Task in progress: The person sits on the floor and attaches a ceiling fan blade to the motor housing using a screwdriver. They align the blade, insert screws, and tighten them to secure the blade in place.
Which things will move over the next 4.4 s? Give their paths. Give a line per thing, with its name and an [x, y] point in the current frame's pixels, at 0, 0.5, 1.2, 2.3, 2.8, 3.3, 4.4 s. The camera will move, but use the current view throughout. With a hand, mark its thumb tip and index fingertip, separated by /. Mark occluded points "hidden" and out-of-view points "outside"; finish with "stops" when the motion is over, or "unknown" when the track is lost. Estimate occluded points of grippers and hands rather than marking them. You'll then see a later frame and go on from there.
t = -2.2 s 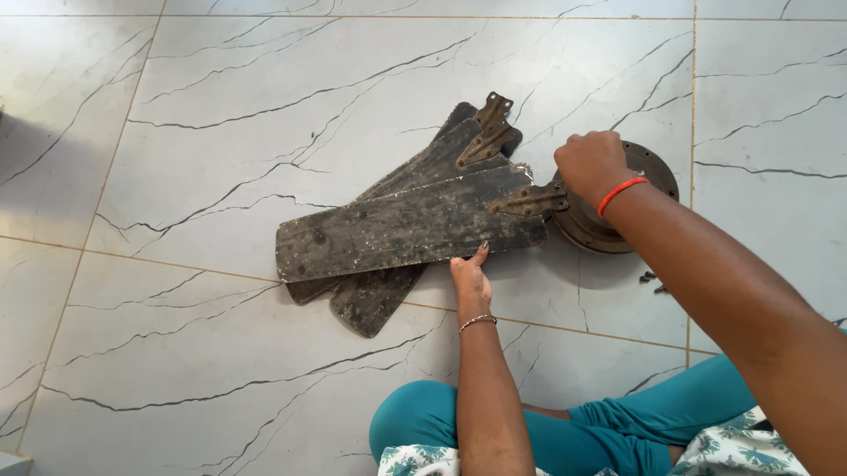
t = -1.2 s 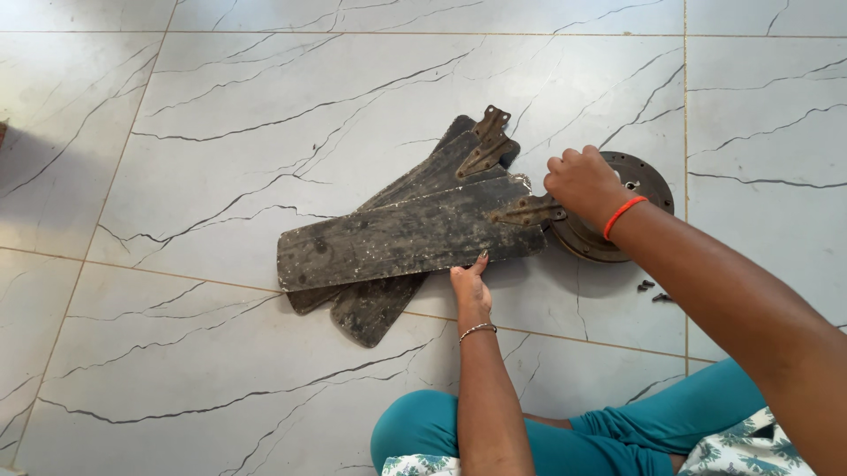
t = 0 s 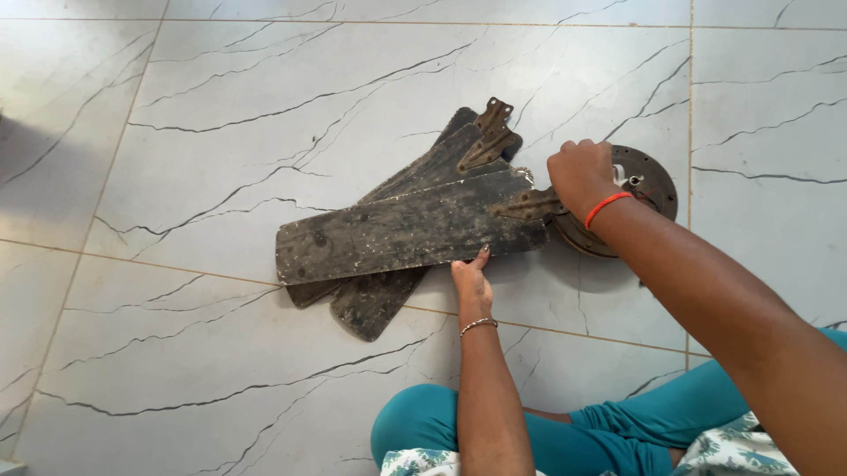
right hand: [569, 177]/[565, 176] [589, 185]/[587, 185] [589, 182]/[588, 185] [557, 181]/[554, 177] [573, 181]/[570, 183] [572, 176]/[571, 179] [560, 175]/[556, 176]

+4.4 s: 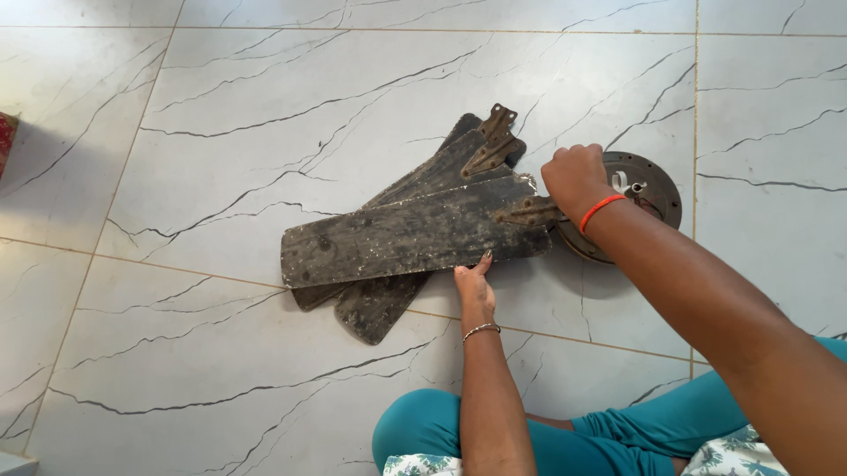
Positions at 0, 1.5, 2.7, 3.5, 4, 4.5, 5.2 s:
small screwdriver: hidden [641, 254] [626, 261] [568, 195] stops
small dark screw: hidden [633, 283] [598, 276] hidden hidden hidden hidden
left hand: [489, 254]/[471, 258] [600, 280]/[593, 276] [598, 280]/[592, 266] [527, 252]/[518, 255] [524, 255]/[513, 261] stops
right hand: [566, 181]/[562, 182] [640, 269]/[642, 270] [620, 275]/[619, 267] [570, 210]/[576, 208] [575, 212]/[573, 207] stops

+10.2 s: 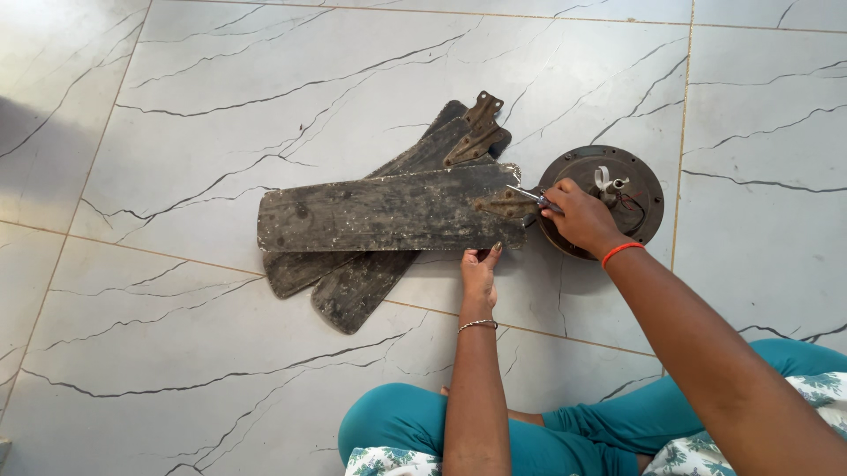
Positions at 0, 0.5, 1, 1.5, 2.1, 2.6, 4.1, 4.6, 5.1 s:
small screwdriver: [536, 198] [537, 201] [566, 199] [563, 204] [562, 204] [553, 207] hidden hidden hidden
left hand: [499, 246]/[488, 247] [500, 245]/[489, 244] [506, 244]/[496, 242] stops
right hand: [543, 212]/[546, 199] [545, 214]/[547, 203] [592, 207]/[578, 196] [589, 203]/[570, 198] [587, 201]/[569, 199] [577, 201]/[570, 200] [560, 196]/[557, 197] [560, 192]/[557, 194] [563, 190]/[559, 186]

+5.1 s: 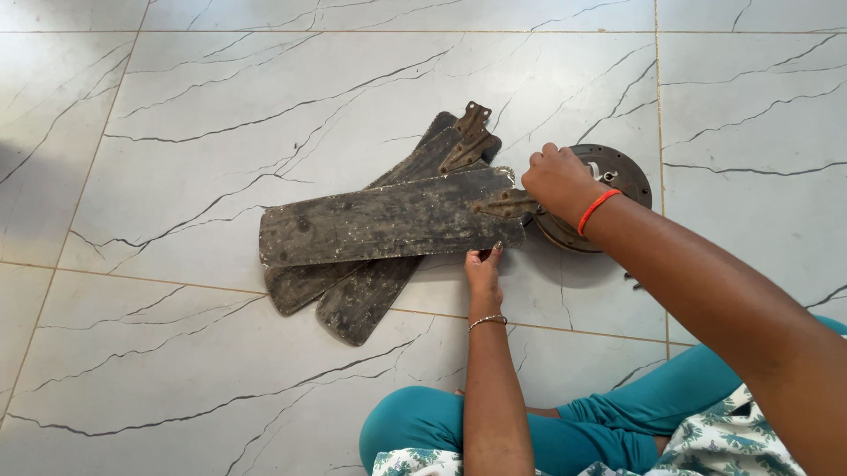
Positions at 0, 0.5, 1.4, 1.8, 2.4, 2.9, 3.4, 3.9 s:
right hand: [550, 188]/[547, 184] [547, 191]/[545, 191] [572, 196]/[569, 190] [573, 196]/[566, 193] [573, 194]/[568, 193] [562, 191]/[558, 189] [554, 189]/[555, 191] [550, 195]/[548, 194]

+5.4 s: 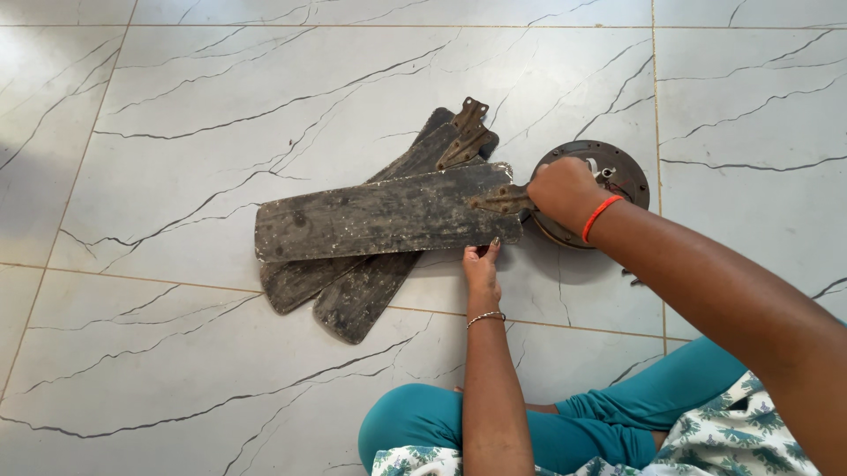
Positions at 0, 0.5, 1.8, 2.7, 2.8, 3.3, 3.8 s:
right hand: [553, 193]/[555, 194] [565, 195]/[572, 198] [564, 194]/[569, 194] [560, 194]/[567, 193] [563, 196]/[572, 192] [576, 198]/[570, 190] [575, 197]/[570, 195]

